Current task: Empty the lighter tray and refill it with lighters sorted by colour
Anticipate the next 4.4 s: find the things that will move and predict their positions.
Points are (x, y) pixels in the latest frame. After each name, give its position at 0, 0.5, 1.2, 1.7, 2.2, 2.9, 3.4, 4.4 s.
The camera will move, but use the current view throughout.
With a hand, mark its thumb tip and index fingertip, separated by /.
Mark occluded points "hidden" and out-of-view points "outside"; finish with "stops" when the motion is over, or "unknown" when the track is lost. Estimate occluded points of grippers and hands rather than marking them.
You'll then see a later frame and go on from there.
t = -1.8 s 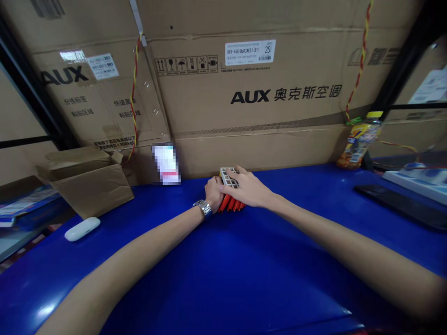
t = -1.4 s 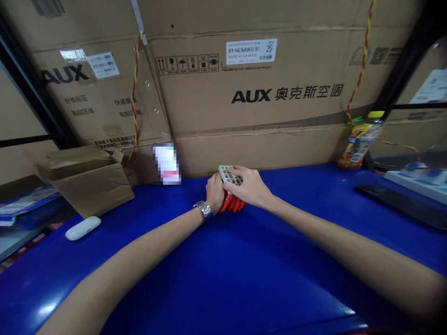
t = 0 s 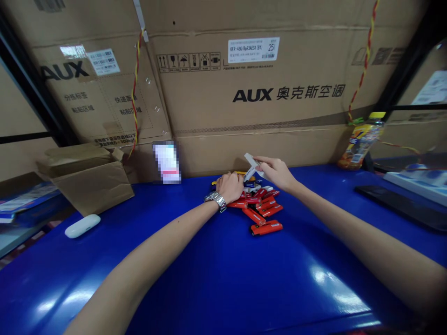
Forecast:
grey slotted lighter tray: (254, 165) (261, 164) (210, 178) (204, 202) (223, 197) (214, 200) stops
red lighter: hidden hidden hidden (230, 194) (238, 179) (237, 182) (228, 192) (234, 190)
left hand: (241, 174)/(239, 182) (240, 173)/(240, 181) (219, 178)/(218, 165) (204, 216)/(199, 181) (227, 211)/(219, 179) (211, 209)/(203, 184) (211, 209)/(204, 188) (212, 209)/(206, 192)
right hand: (260, 167)/(251, 162) (265, 162)/(255, 160) (227, 181)/(218, 170) (226, 194)/(231, 194) (228, 175)/(234, 181) (233, 166)/(234, 185) (222, 177)/(226, 185) (219, 192)/(232, 197)

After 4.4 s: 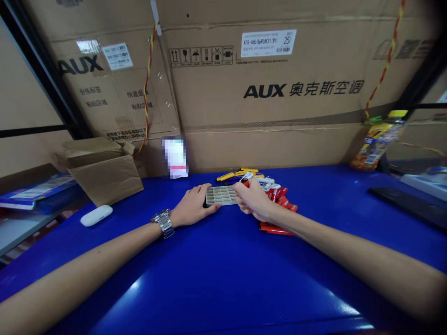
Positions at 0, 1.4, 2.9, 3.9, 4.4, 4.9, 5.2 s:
red lighter: (245, 185) (207, 182) stops
red lighter: hidden (260, 212) (235, 175) (246, 181) (246, 181) (235, 180) (212, 185)
left hand: (221, 204)/(215, 187) (218, 206)/(203, 174) (217, 205)/(209, 182) stops
right hand: (229, 188)/(243, 192) (206, 178)/(207, 177) (229, 177)/(233, 177) (246, 167)/(246, 185) (245, 170)/(244, 184) (229, 170)/(234, 178) (213, 179)/(211, 179)

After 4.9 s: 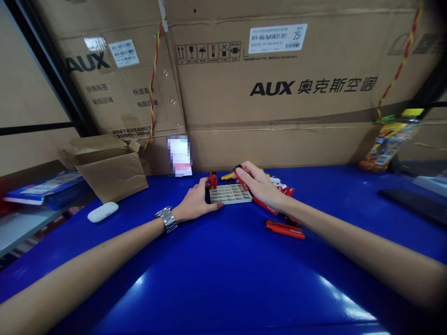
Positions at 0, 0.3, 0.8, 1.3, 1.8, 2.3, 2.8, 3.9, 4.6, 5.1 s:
red lighter: (242, 179) (218, 184) (213, 183) stops
red lighter: (285, 230) (285, 230) (285, 230) (285, 230) (263, 217) (241, 184) (251, 182) (244, 191) (243, 191) (241, 186)
right hand: (236, 169)/(240, 177) (219, 177)/(217, 178) (217, 178)/(214, 178) (230, 187)/(236, 189) (267, 223)/(266, 217) (234, 184)/(237, 183) (246, 166)/(249, 187) (240, 172)/(239, 184) (240, 177)/(238, 186) (235, 176)/(236, 181)

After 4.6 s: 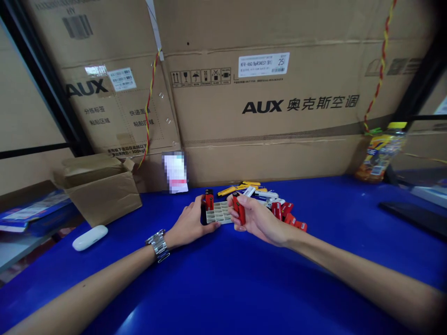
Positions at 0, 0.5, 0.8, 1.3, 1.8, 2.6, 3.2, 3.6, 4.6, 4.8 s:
red lighter: (240, 210) (237, 204) (220, 207) (209, 205) stops
red lighter: hidden hidden hidden hidden hidden (290, 236) (291, 228) (278, 221) (242, 205) (244, 210)
right hand: (234, 197)/(233, 207) (229, 196)/(231, 200) (212, 202)/(210, 200) (208, 200)/(203, 198) (214, 198)/(207, 191) (266, 221)/(271, 223) (302, 233)/(289, 233) unknown

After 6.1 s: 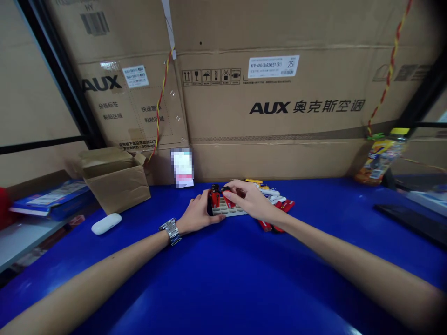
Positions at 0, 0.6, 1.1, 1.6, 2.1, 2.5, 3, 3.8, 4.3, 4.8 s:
red lighter: (228, 198) (214, 200) stops
red lighter: hidden hidden (278, 229) (281, 225) (238, 210) (236, 218) (239, 220) (240, 214) (231, 214) (217, 209)
right hand: (224, 193)/(223, 194) (220, 195)/(217, 194) (229, 204)/(218, 192) (293, 230)/(284, 227) (235, 211)/(235, 208) (229, 203)/(234, 218) (227, 209)/(241, 220) (226, 212)/(239, 221) (231, 201)/(226, 208) (214, 208)/(220, 202)

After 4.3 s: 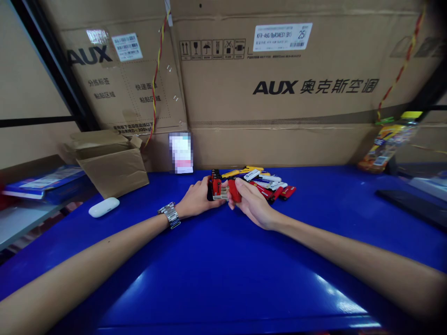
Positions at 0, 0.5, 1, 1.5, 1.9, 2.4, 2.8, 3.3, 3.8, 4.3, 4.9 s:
red lighter: (235, 191) (219, 188) (217, 189) (216, 184) stops
red lighter: hidden hidden hidden hidden (257, 195) (255, 189) (244, 195) (241, 191) (233, 188) (224, 192) (223, 192)
left hand: (226, 201)/(216, 180) (225, 202)/(215, 181) (225, 201)/(215, 181) (225, 201)/(214, 178) (221, 196)/(210, 174) (221, 196)/(210, 173) (222, 192)/(219, 185) (251, 199)/(243, 193) (249, 190)/(237, 190) (224, 177)/(223, 197) (224, 180)/(223, 196)
right hand: (234, 181)/(228, 189) (215, 189)/(221, 184) (212, 193)/(220, 187) (234, 186)/(229, 178) (251, 198)/(255, 188) (251, 190)/(245, 180) (236, 196)/(234, 188) (240, 190)/(234, 186) (253, 179)/(245, 173) (256, 178)/(253, 183) (255, 181)/(253, 184)

